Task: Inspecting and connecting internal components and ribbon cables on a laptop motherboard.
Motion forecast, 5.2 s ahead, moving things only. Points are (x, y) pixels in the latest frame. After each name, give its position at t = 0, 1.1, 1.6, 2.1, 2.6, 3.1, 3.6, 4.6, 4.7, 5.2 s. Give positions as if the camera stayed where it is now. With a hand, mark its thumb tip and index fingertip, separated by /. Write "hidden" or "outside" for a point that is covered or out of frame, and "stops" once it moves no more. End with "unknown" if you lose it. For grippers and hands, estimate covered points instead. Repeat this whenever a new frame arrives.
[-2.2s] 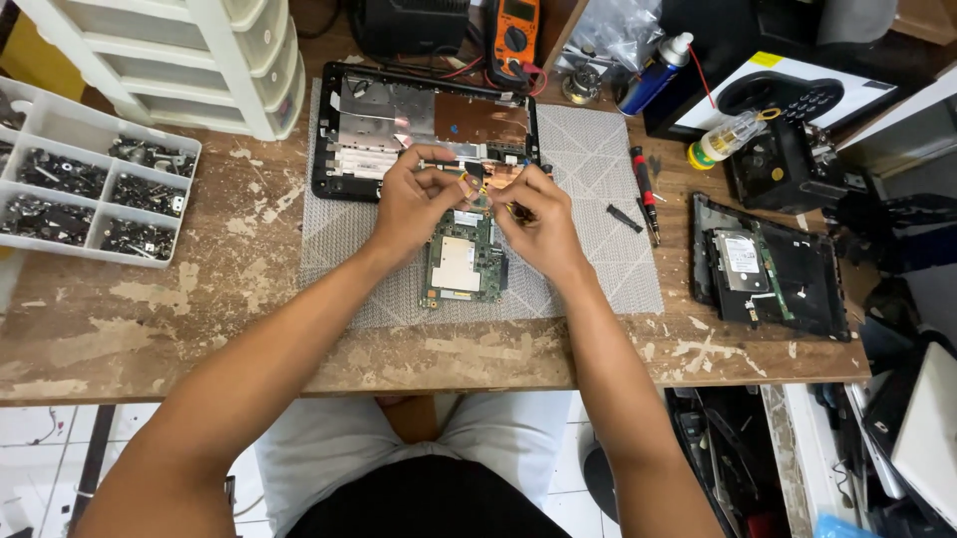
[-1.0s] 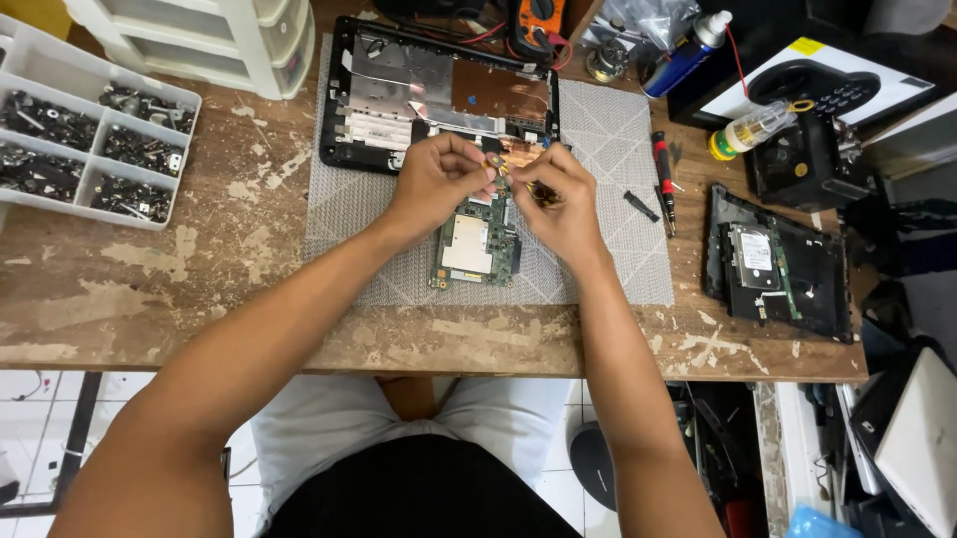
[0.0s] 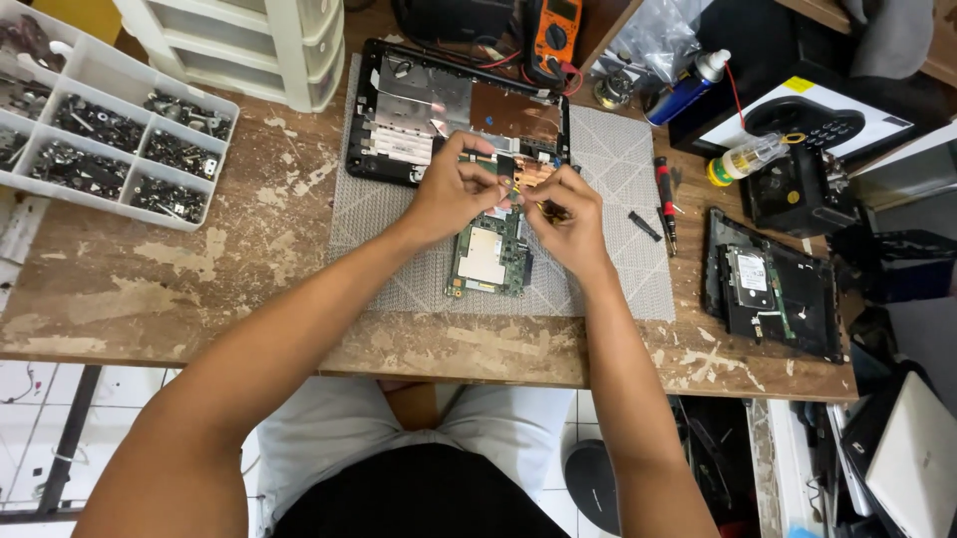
left hand: (502, 192)/(490, 150) (515, 199)/(506, 154) (515, 209)/(507, 165) (507, 181)/(504, 151) (503, 183)/(495, 147) (509, 184)/(497, 143) (510, 179)/(499, 145) (509, 200)/(498, 164) (509, 198)/(499, 160) (521, 188)/(519, 157)

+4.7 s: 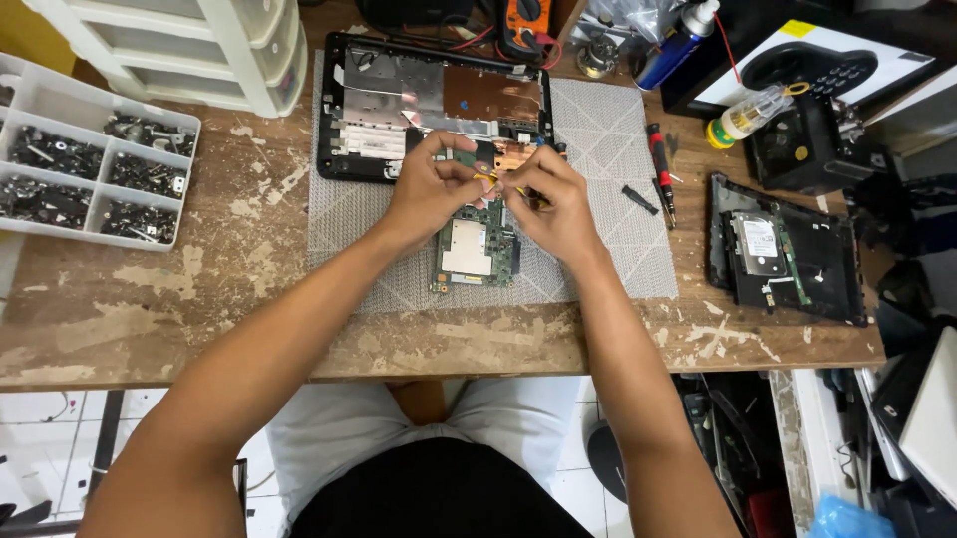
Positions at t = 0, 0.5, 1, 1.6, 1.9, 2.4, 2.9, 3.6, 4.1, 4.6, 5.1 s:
thin yellow tool: (520, 191) (526, 187) (515, 183) (508, 178) stops

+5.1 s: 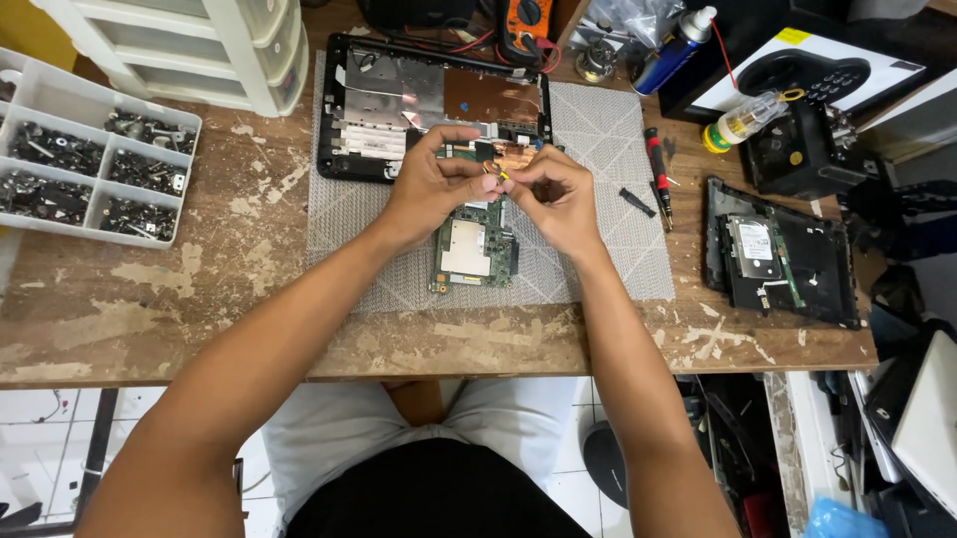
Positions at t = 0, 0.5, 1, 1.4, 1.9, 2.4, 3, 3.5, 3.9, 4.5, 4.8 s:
thin yellow tool: (507, 178) (506, 178) (506, 177) (507, 176) (506, 178) (507, 178) (506, 178) (503, 177) (505, 177) (527, 225) (505, 179)

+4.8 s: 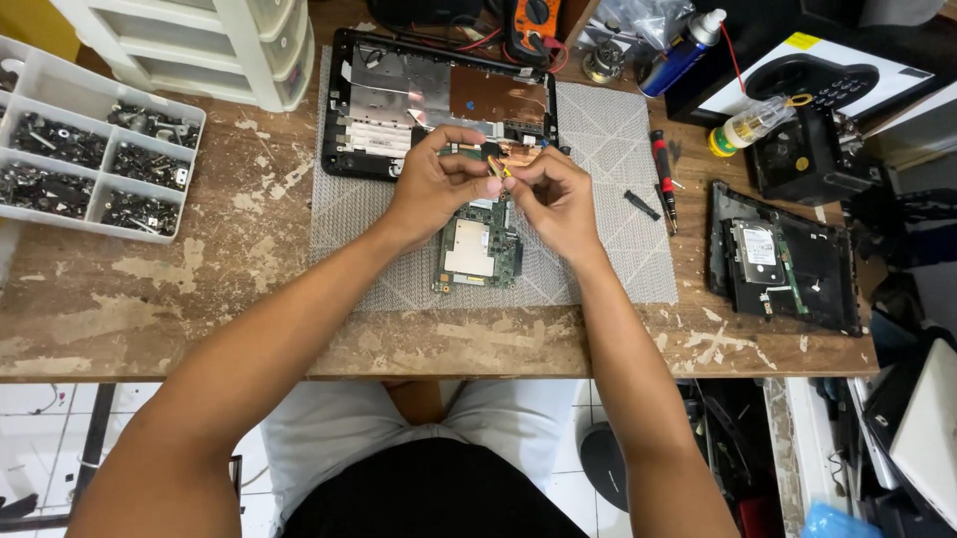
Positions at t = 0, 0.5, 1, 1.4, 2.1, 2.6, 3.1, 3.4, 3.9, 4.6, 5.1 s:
thin yellow tool: (511, 179) (511, 181) (511, 179) (511, 180) (520, 173) (544, 188) (544, 185) (534, 192) (515, 186) (525, 178) (536, 196)
left hand: (502, 188)/(482, 138) (501, 176)/(480, 132) (504, 186)/(484, 135) (497, 175)/(477, 130) (497, 173)/(477, 140) (491, 170)/(482, 149) (496, 178)/(489, 151) (499, 172)/(492, 145) (500, 179)/(487, 136) (506, 196)/(493, 141) (502, 191)/(493, 138)

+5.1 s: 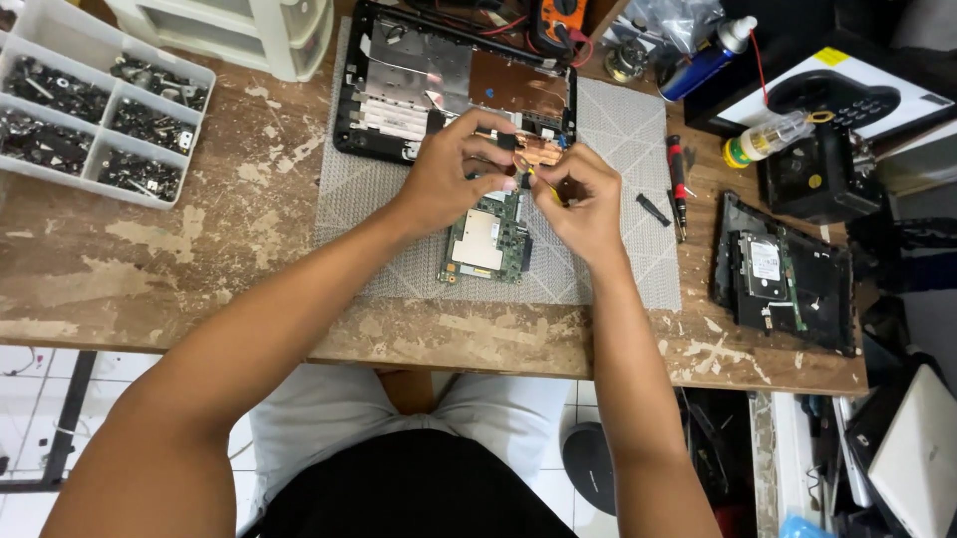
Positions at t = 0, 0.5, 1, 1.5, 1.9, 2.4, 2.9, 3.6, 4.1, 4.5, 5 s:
small yellow tape-like piece: (519, 170) (524, 172) (518, 170) (511, 175) (506, 159) (515, 176) (496, 141) (506, 150) (517, 162) (514, 158) (520, 172)
thin yellow tool: (553, 193) (555, 198) (550, 199) (530, 186) (558, 195) (547, 198) (561, 189) (540, 177) (550, 228) (565, 225) (563, 225)
left hand: (520, 185)/(516, 129) (520, 178)/(508, 119) (515, 173)/(502, 121) (518, 194)/(510, 136) (511, 172)/(496, 122) (517, 193)/(509, 130) (501, 150)/(499, 126) (508, 150)/(507, 134) (517, 172)/(509, 157) (518, 170)/(511, 154) (523, 184)/(519, 170)

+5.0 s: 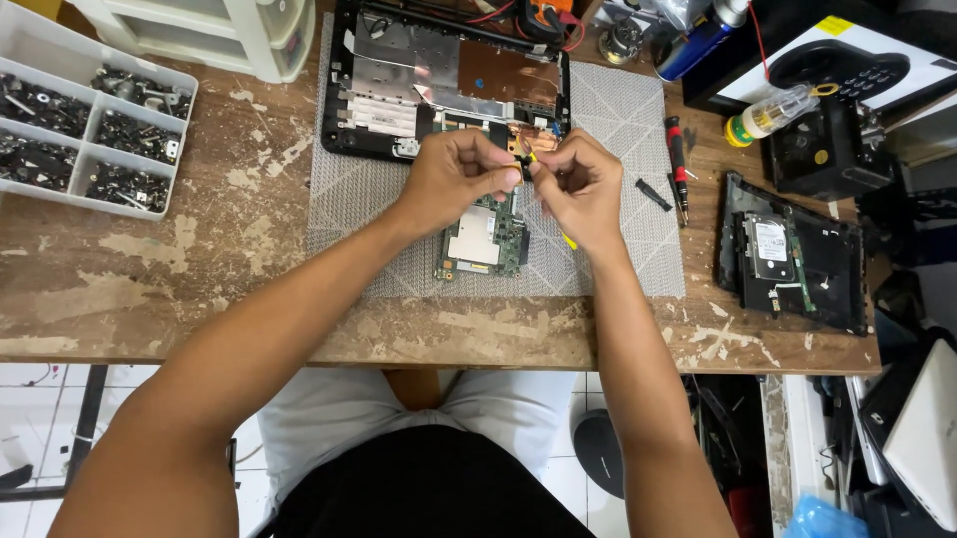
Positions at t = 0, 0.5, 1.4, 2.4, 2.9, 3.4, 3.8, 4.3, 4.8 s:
small yellow tape-like piece: (513, 166) (487, 141) (496, 144) (506, 149) (506, 151) (506, 152) (505, 160) (506, 164) (500, 146)
left hand: (517, 178)/(512, 164) (491, 138)/(491, 125) (495, 145)/(487, 121) (501, 156)/(495, 133) (503, 156)/(494, 134) (501, 159)/(488, 139) (505, 164)/(487, 150) (512, 174)/(502, 158) (497, 148)/(502, 129)

